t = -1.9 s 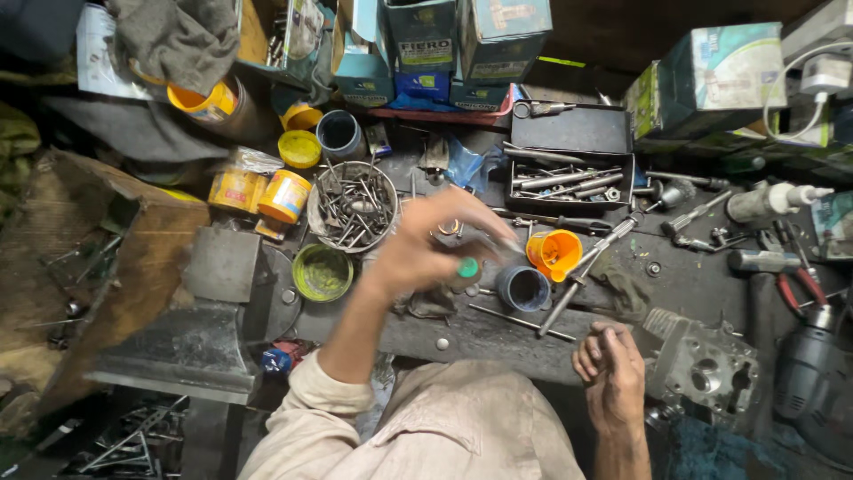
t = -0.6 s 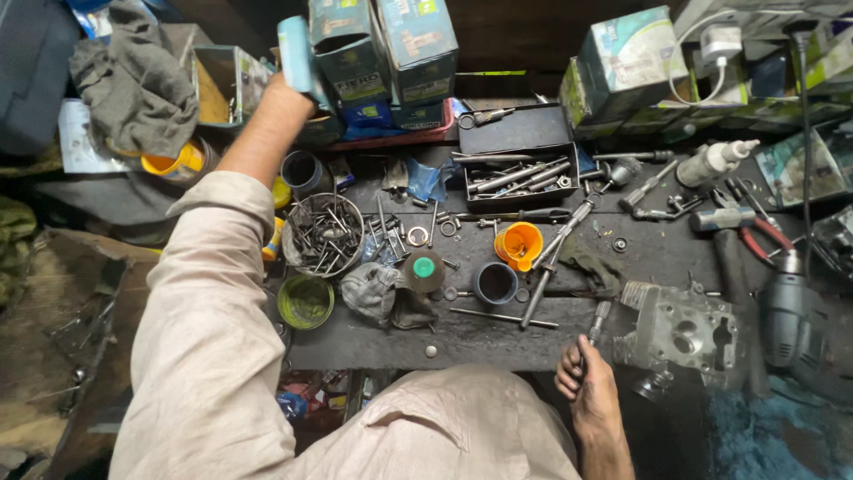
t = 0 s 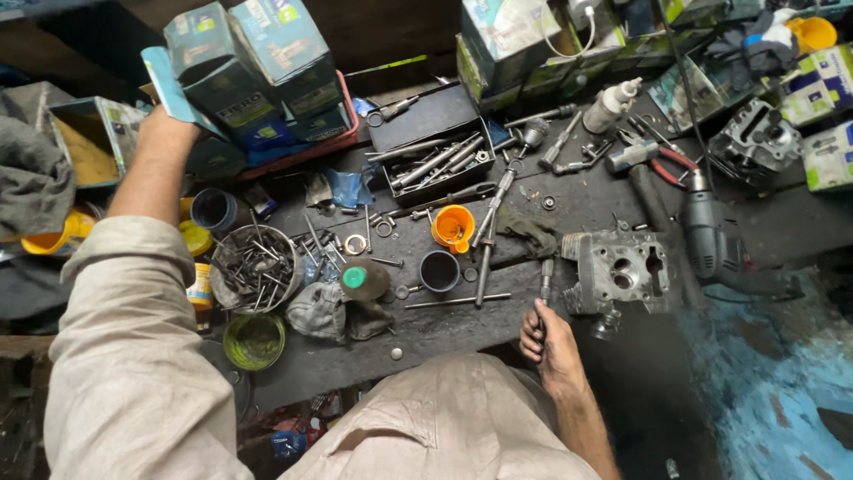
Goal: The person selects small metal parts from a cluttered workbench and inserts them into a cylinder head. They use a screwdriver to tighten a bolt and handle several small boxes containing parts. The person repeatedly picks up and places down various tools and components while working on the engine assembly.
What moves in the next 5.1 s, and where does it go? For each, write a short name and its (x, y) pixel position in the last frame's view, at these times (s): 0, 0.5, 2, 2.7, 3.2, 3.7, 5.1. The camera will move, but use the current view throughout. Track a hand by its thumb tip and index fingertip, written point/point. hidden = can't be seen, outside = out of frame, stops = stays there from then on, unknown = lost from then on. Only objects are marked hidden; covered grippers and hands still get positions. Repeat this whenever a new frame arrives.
short metal valve guide: hidden hidden (435, 312) (427, 306) (433, 278) hidden hidden
dark steel punch tool: (541, 324) (551, 306) (490, 297) (473, 298) (478, 275) (532, 265) (537, 289)
left hand: (212, 141)/(197, 131) (185, 107)/(163, 103) (435, 325)/(421, 312) (424, 320)/(408, 316) (421, 311)/(410, 290) (186, 108)/(174, 84) (206, 100)/(203, 81)
right hand: (541, 302)/(537, 326) (549, 286)/(547, 311) (459, 311)/(455, 293) (438, 308)/(438, 292) (449, 271)/(445, 265) (534, 239)/(526, 256) (541, 265)/(530, 277)

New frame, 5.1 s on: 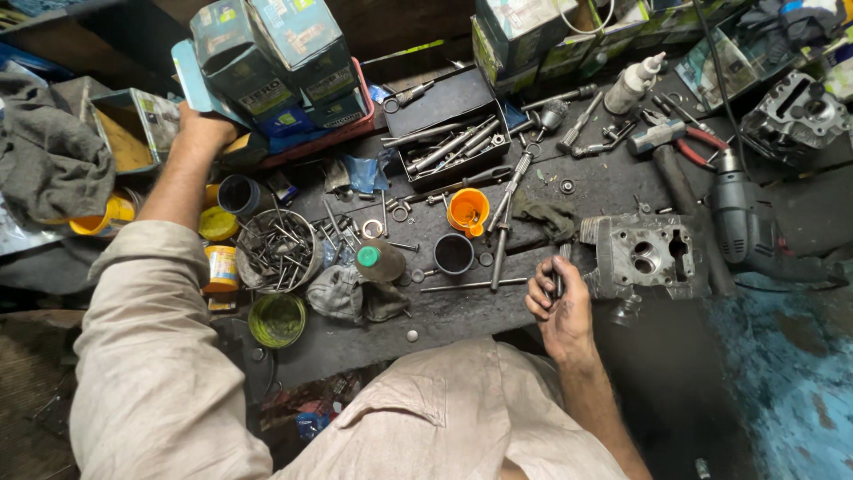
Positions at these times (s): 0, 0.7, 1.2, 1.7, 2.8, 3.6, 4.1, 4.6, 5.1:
short metal valve guide: hidden (275, 221) (425, 294) (429, 302) (269, 367) (288, 347) hidden hidden hidden
dark steel punch tool: (556, 284) hidden hidden (476, 299) hidden hidden hidden hidden hidden
left hand: (238, 106)/(236, 88) (276, 229)/(226, 207) (417, 303)/(355, 278) (430, 312)/(373, 292) (282, 367)/(248, 372) (296, 352)/(282, 353) (326, 324)/(333, 311) (640, 308)/(627, 296) (641, 308)/(625, 294)
right hand: (559, 260)/(548, 272) (490, 256)/(479, 264) (455, 300)/(441, 277) (448, 304)/(446, 283) (247, 267)/(267, 256) unknown

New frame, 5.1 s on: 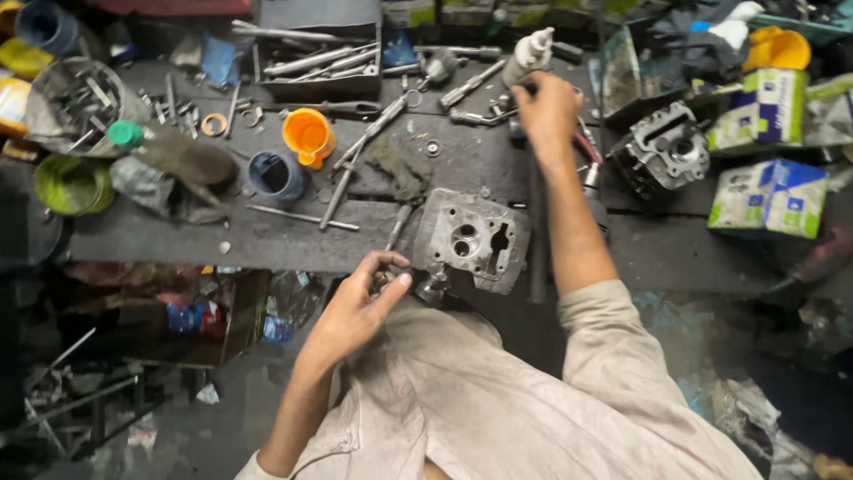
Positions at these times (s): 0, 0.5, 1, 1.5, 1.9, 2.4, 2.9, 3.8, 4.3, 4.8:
thin steel engine valve: hidden hidden hidden hidden hidden (291, 197) (332, 180) (392, 224) (413, 232) (411, 244)
short metal valve guide: hidden hidden hidden hidden hidden hidden hidden (365, 200) (376, 208) (383, 226)
left hand: (408, 281)/(407, 266) (354, 268)/(354, 256) (365, 268)/(368, 261) (159, 54)/(140, 38) (167, 53)/(137, 32) (252, 148)/(258, 146) (325, 188)/(340, 201) (362, 200)/(366, 189) (370, 211)/(378, 200) (384, 228)/(390, 223)
right hand: (512, 90)/(521, 84) (518, 96)/(517, 89) (578, 198)/(590, 183) (583, 239)/(594, 228) (558, 244)/(560, 240) (348, 242)/(349, 202) (324, 265)/(322, 241) (420, 247)/(412, 252) (447, 247)/(440, 258) (438, 255)/(431, 266)

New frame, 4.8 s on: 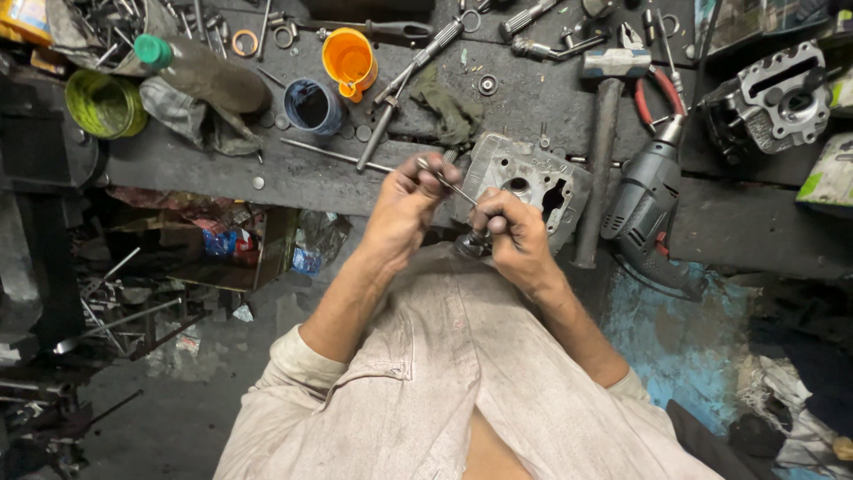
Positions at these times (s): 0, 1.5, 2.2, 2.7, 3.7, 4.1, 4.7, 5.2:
thin steel engine valve: (461, 193) (436, 196) (431, 192) (434, 199) (417, 185) (436, 198) (441, 192) (445, 190)
short metal valve guide: (431, 169) (297, 138) (390, 181) (406, 192) (380, 153) (376, 168) (400, 177) (421, 168)
left hand: (433, 173)/(438, 166) (328, 142)/(327, 130) (380, 191)/(395, 172) (399, 202)/(421, 181) (376, 155)/(369, 135) (364, 176)/(372, 160) (395, 188)/(406, 168) (422, 179)/(423, 156)
right hand: (491, 208)/(481, 220) (487, 207)/(477, 220) (474, 199)/(472, 219) (465, 201)/(464, 221) (451, 215)/(435, 219) (481, 212)/(470, 230) (485, 199)/(478, 220) (473, 198)/(463, 215)

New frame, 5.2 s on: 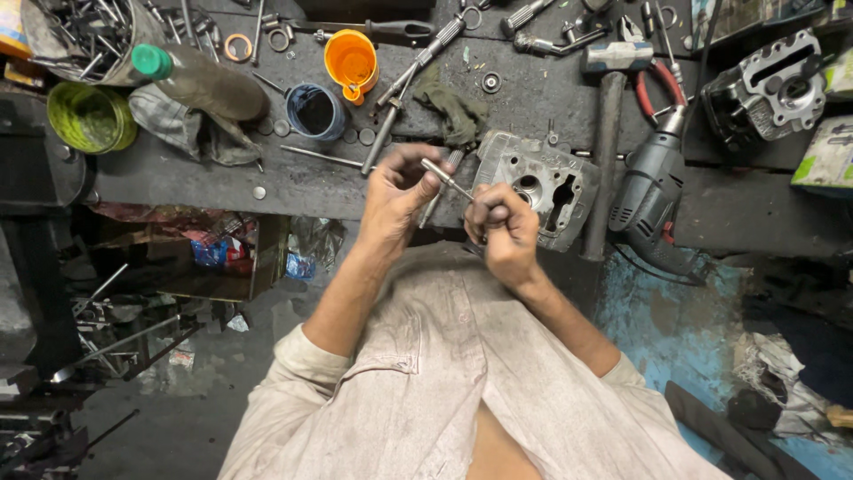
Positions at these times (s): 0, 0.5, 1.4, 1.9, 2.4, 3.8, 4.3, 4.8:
thin steel engine valve: (462, 192) (453, 190) (458, 195) (454, 183) (447, 174) (472, 211) (463, 183) (384, 123)
short metal valve guide: (436, 171) (413, 160) (437, 172) (426, 164) (421, 155) (437, 195) (408, 151) (373, 96)
left hand: (438, 182)/(437, 159) (414, 169)/(411, 155) (438, 179)/(446, 174) (431, 162)/(422, 158) (442, 160)/(428, 152) (449, 191)/(434, 196) (458, 171)/(439, 175) (377, 108)/(382, 95)
right hand: (492, 199)/(482, 216) (482, 210)/(467, 222) (481, 221)/(467, 219) (483, 194)/(468, 206) (478, 204)/(462, 204) (505, 221)/(488, 224) (478, 190)/(489, 179) (402, 164)/(380, 146)

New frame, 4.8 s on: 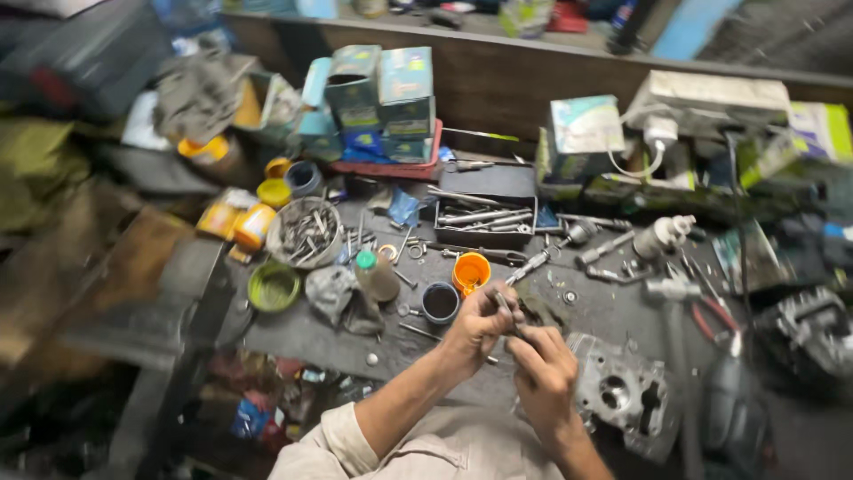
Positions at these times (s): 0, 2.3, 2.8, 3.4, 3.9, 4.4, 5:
small teal cardboard parts box: hidden hidden hidden (413, 92) (494, 373) (472, 386) (482, 396)

